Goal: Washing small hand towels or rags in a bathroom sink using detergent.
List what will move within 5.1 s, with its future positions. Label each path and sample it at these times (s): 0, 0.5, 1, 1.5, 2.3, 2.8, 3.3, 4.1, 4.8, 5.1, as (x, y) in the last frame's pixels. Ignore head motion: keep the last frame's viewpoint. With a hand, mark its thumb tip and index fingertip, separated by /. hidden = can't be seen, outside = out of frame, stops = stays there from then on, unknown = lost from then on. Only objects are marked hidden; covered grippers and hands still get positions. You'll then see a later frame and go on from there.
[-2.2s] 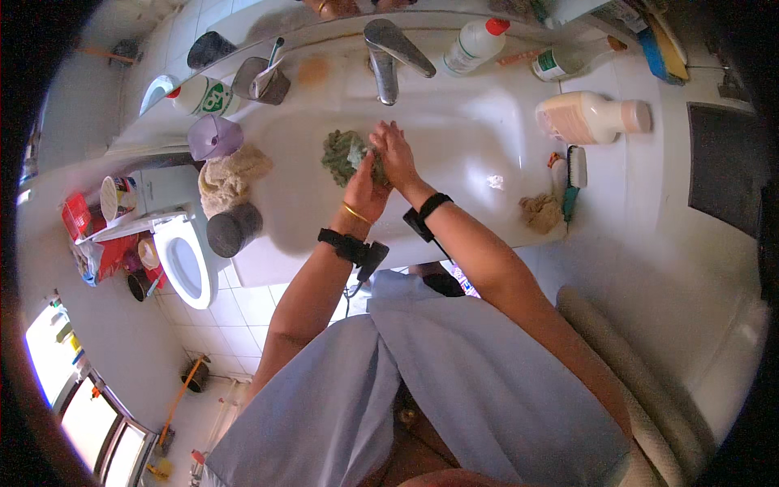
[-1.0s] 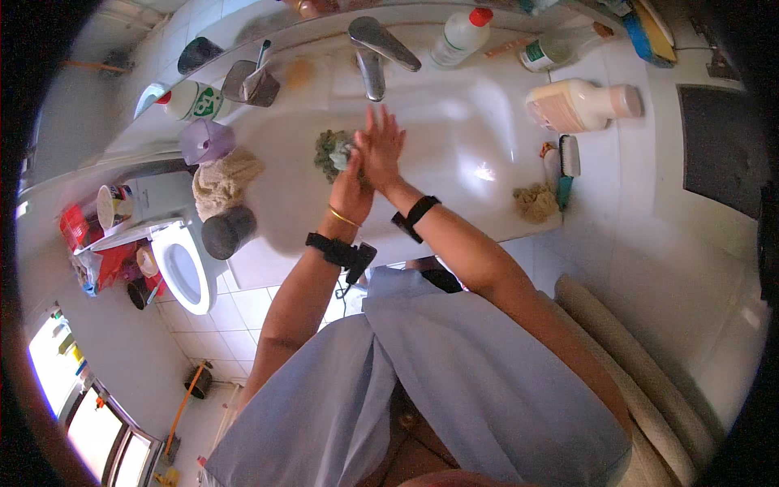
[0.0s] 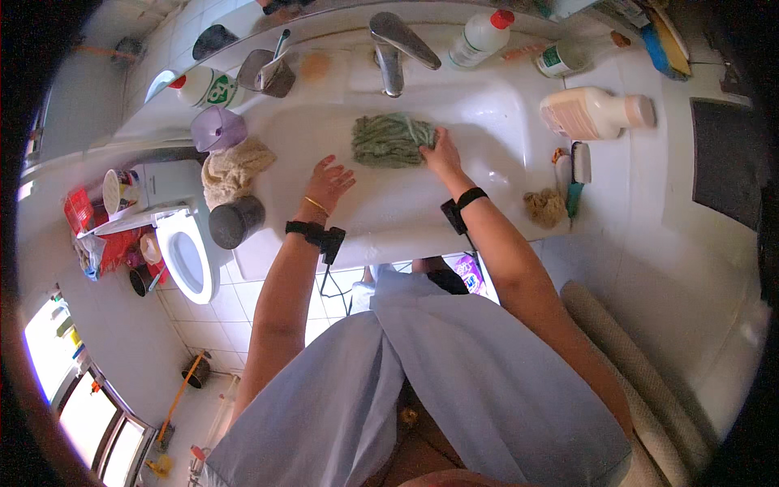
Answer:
green rag: (389, 140) (346, 157) (366, 148) (386, 146) (363, 147) (375, 149) (348, 171) (360, 177) (379, 171) (395, 218)
left hand: (329, 162)/(333, 155) (341, 137)/(365, 141) (341, 156)/(351, 157) (348, 146)/(363, 150) (350, 141)/(361, 135) (341, 149)/(353, 148) (341, 149)/(360, 150) (359, 182)/(359, 164) (348, 190)/(363, 146) (369, 194)/(398, 158)
right hand: (419, 146)/(435, 129) (338, 181)/(338, 162) (373, 162)/(377, 142) (416, 123)/(424, 114) (345, 171)/(358, 175) (398, 132)/(405, 128) (339, 194)/(348, 177) (365, 188)/(363, 169) (374, 184)/(367, 169) (376, 213)/(368, 201)

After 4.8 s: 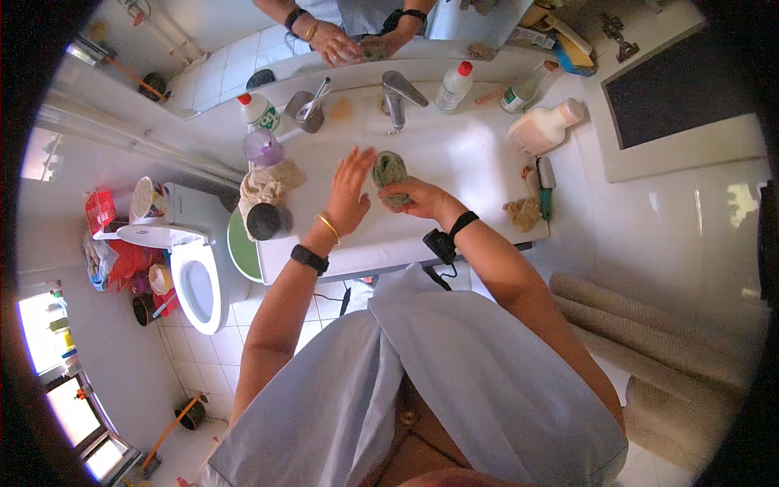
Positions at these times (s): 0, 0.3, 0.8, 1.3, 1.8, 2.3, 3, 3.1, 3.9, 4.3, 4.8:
green rag: (389, 177) (403, 205) (384, 170) (383, 157) (385, 173) (384, 182) (299, 254) (292, 258) (284, 259) stops
left hand: (366, 195)/(378, 159) (381, 200)/(403, 166) (377, 176)/(377, 166) (381, 166)/(378, 157) (384, 180)/(378, 178) (393, 196)/(384, 195) (302, 270)/(292, 251) (293, 279)/(282, 257) (343, 233)/(340, 213) (357, 144)/(376, 145) (383, 132)/(396, 131)
right hand: (385, 191)/(379, 184) (387, 208)/(380, 204) (392, 177)/(390, 169) (387, 159)/(385, 155) (392, 174)/(391, 173) (387, 180)/(391, 174) (385, 231)/(387, 203) (398, 220)/(403, 196) (395, 179)/(399, 170) (435, 106)/(418, 115) (406, 127)/(389, 127)

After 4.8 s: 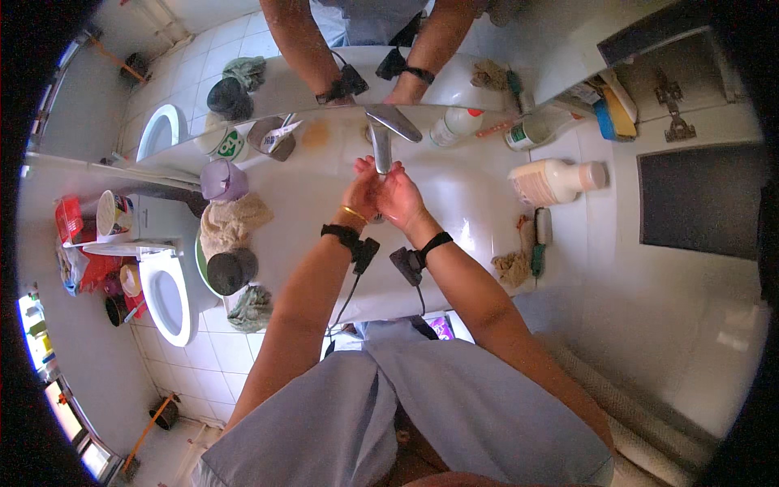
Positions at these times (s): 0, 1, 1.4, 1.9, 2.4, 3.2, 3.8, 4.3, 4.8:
thin tan rag: (511, 268) (511, 268) (511, 268) (501, 263) (448, 249) (440, 243) (437, 244) (383, 214) (383, 214)
left hand: (365, 162)/(380, 160) (357, 175)/(363, 163) (386, 167)/(404, 142) (394, 173)/(414, 150) (361, 245)/(364, 219) (381, 243)/(381, 216) (390, 244)/(384, 216) (341, 221)/(336, 219) (366, 165)/(372, 159)
right hand: (392, 162)/(372, 161) (375, 158)/(356, 157) (406, 239)/(409, 236) (496, 265)/(508, 250) (452, 253)/(456, 238) (443, 249)/(448, 234) (437, 248)/(443, 236) (423, 157)/(411, 155) (398, 164)/(383, 163)

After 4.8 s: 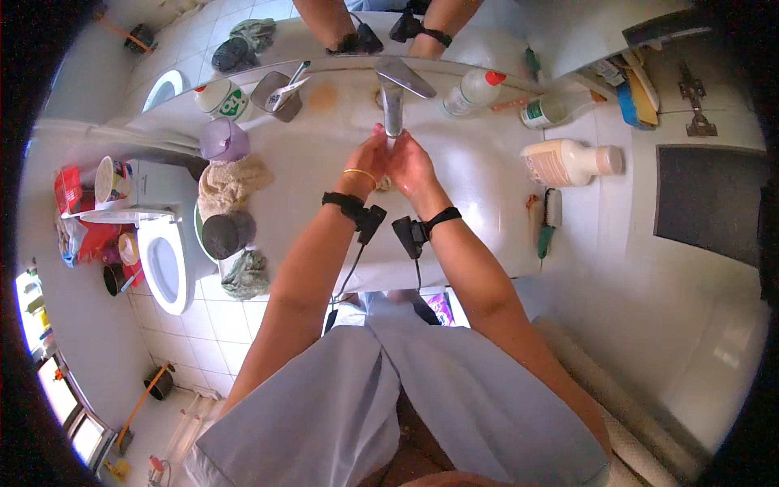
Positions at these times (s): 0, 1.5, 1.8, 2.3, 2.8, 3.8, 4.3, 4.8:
thin tan rag: (383, 184) (360, 180) (374, 171) (364, 177) (378, 169) (378, 180) (384, 184) (377, 181)
left hand: (375, 130)/(382, 124) (351, 161)/(363, 166) (339, 173)/(335, 172) (336, 169)/(330, 166) (328, 195)/(323, 191) (332, 196)/(322, 181) (334, 192)/(329, 184) (323, 191)/(322, 185)
right hand: (408, 131)/(392, 129) (355, 172)/(366, 168) (409, 168)/(421, 157) (390, 169)/(403, 158) (383, 197)/(384, 172) (432, 86)/(419, 96) (432, 86)/(414, 100) (433, 106)/(415, 120)

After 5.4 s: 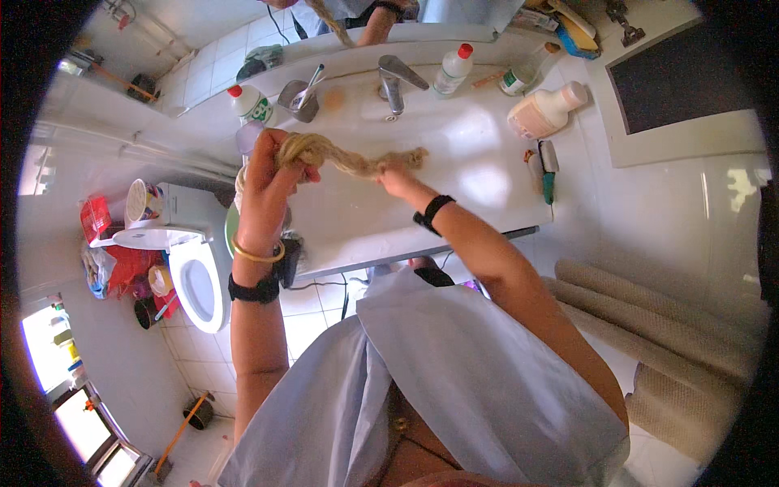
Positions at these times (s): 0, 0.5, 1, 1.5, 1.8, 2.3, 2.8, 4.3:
thin tan rag: (343, 158) (334, 111) (384, 173) (354, 165) (372, 193) (373, 173) (382, 172) (383, 178)
left hand: (297, 163)/(296, 145) (290, 168)/(282, 160) (334, 176)/(323, 170) (346, 173)/(356, 175) (357, 168)/(367, 169) (357, 169)/(363, 168) (340, 174)/(339, 177) (354, 178)/(348, 175)
right hand: (375, 182)/(376, 175) (358, 57)/(354, 76) (437, 167)/(445, 156) (355, 180)/(357, 175) (358, 169)/(362, 163) (370, 183)/(372, 166) (419, 159)/(434, 142) (413, 162)/(420, 150)

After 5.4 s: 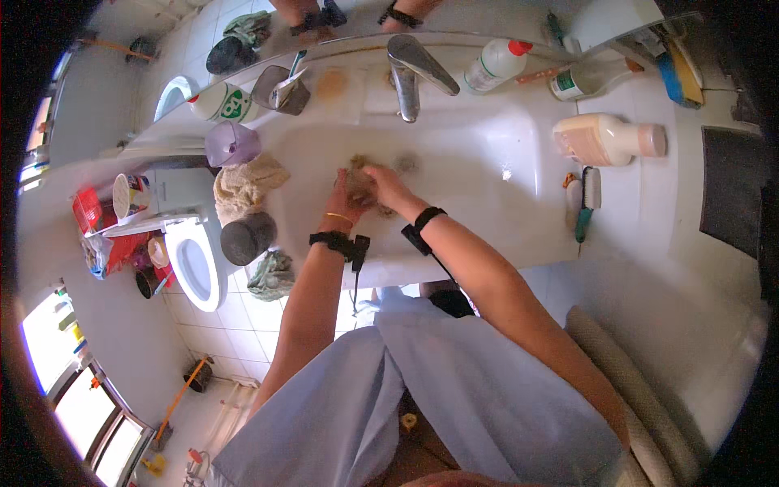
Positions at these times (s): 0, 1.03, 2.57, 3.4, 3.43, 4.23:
thin tan rag: (359, 183) (373, 204) (359, 198) (409, 197) (402, 206) (427, 186)
left hand: (345, 175)/(355, 173) (374, 168)/(382, 164) (346, 168)/(369, 153) (382, 191)/(412, 186) (380, 197)/(411, 190) (416, 173)/(420, 173)
right hand: (360, 182)/(361, 169) (361, 184)/(372, 170) (341, 222)/(331, 202) (376, 208)/(395, 176) (370, 218)/(390, 181) (433, 156)/(427, 161)

